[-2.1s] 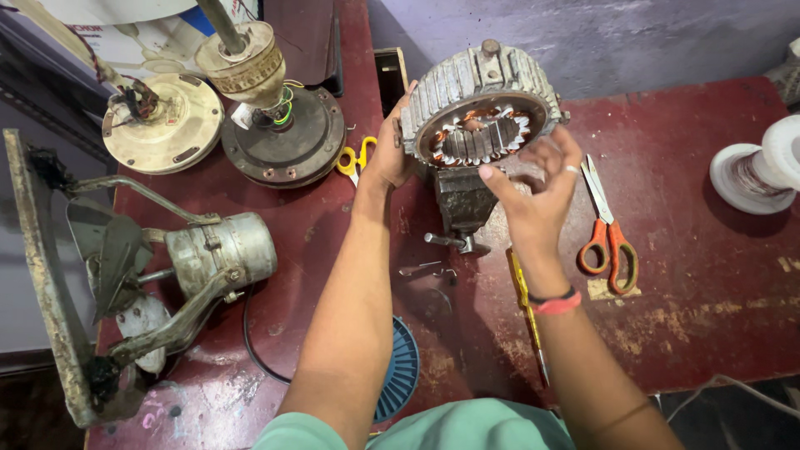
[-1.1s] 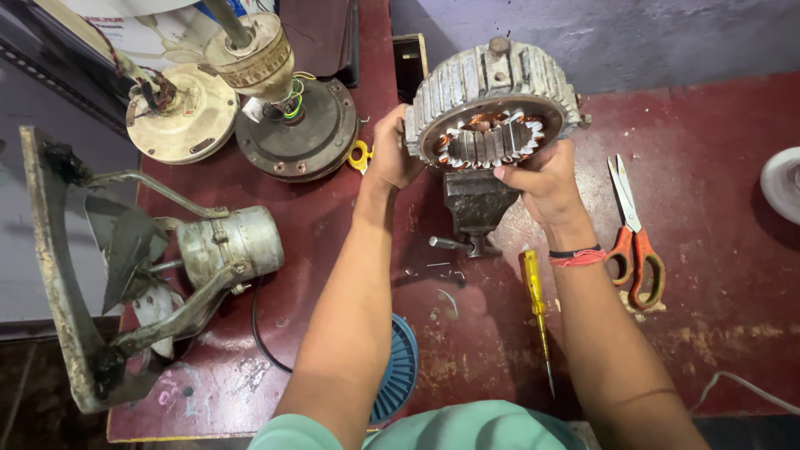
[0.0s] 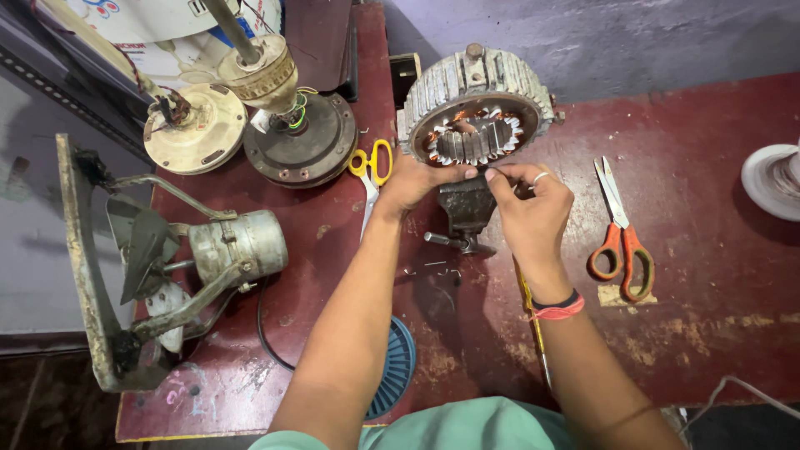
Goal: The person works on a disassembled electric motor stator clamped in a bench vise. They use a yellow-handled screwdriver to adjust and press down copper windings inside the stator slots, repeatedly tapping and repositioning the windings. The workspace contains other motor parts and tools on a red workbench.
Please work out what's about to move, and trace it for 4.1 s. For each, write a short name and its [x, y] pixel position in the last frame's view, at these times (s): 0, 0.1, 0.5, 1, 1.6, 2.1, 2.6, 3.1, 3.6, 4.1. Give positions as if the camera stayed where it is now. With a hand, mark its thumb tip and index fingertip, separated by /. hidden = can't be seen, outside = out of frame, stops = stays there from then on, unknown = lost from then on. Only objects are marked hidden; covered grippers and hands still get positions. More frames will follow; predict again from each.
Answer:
thin copper wire: [492, 170] [494, 176] [476, 261] hidden hidden [495, 181] [492, 236] [501, 196] [482, 246] [482, 204]
left hand: [475, 174]/[467, 135] [473, 174]/[466, 135] [470, 177]/[464, 135] [471, 179]/[465, 135] [472, 180]/[464, 135] [468, 176]/[461, 132] [476, 176]/[468, 137] [476, 172]/[467, 131] [474, 174]/[466, 132] [470, 181]/[455, 120]
right hand: [492, 174]/[499, 173] [496, 178]/[499, 180] [471, 335]/[472, 335] [527, 208]/[551, 151] [489, 169]/[494, 117] [500, 177]/[517, 164] [492, 296]/[500, 297] [505, 206]/[513, 195] [459, 342]/[463, 340] [491, 221]/[496, 211]

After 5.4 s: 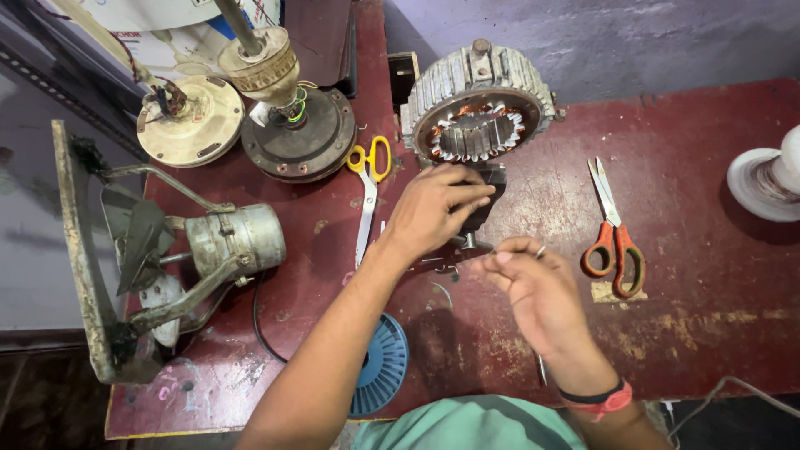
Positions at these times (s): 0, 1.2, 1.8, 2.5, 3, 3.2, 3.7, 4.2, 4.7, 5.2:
thin copper wire: [488, 231] [506, 189] [482, 165] [486, 137] [483, 138] [494, 153] [493, 156] [494, 156] [493, 153] [495, 160]
left hand: [481, 206]/[491, 190] [485, 197]/[484, 184] [464, 176]/[459, 173] [362, 91]/[411, 102] [410, 94]/[441, 96] [410, 99]/[437, 98] [408, 92]/[449, 91] [401, 86]/[457, 90] [405, 95]/[440, 88] [407, 89]/[451, 92]
right hand: [510, 259]/[504, 252] [533, 189]/[528, 188] [496, 152]/[502, 151] [487, 139]/[496, 168] [485, 141]/[495, 168] [495, 154]/[502, 158] [494, 159]/[496, 176] [496, 158]/[498, 175] [494, 157]/[495, 181] [493, 162]/[493, 182]

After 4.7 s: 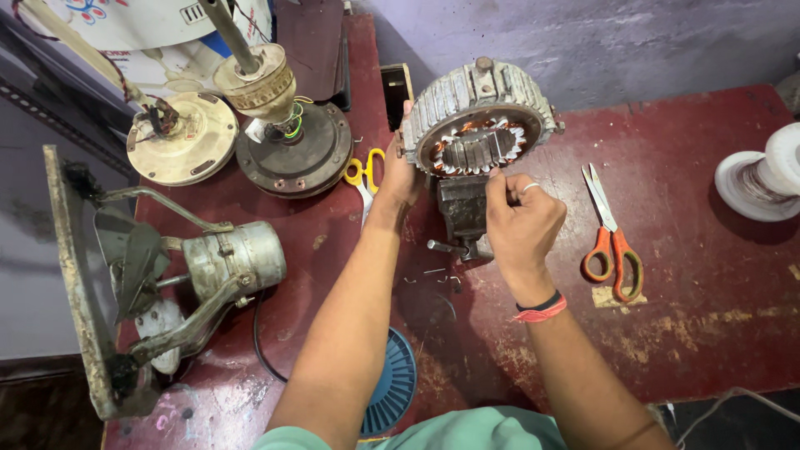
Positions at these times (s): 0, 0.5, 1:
thin copper wire: [496, 166] [498, 172] [503, 185]
right hand: [498, 170]/[499, 194] [497, 175]/[497, 194] [505, 193]/[505, 212]

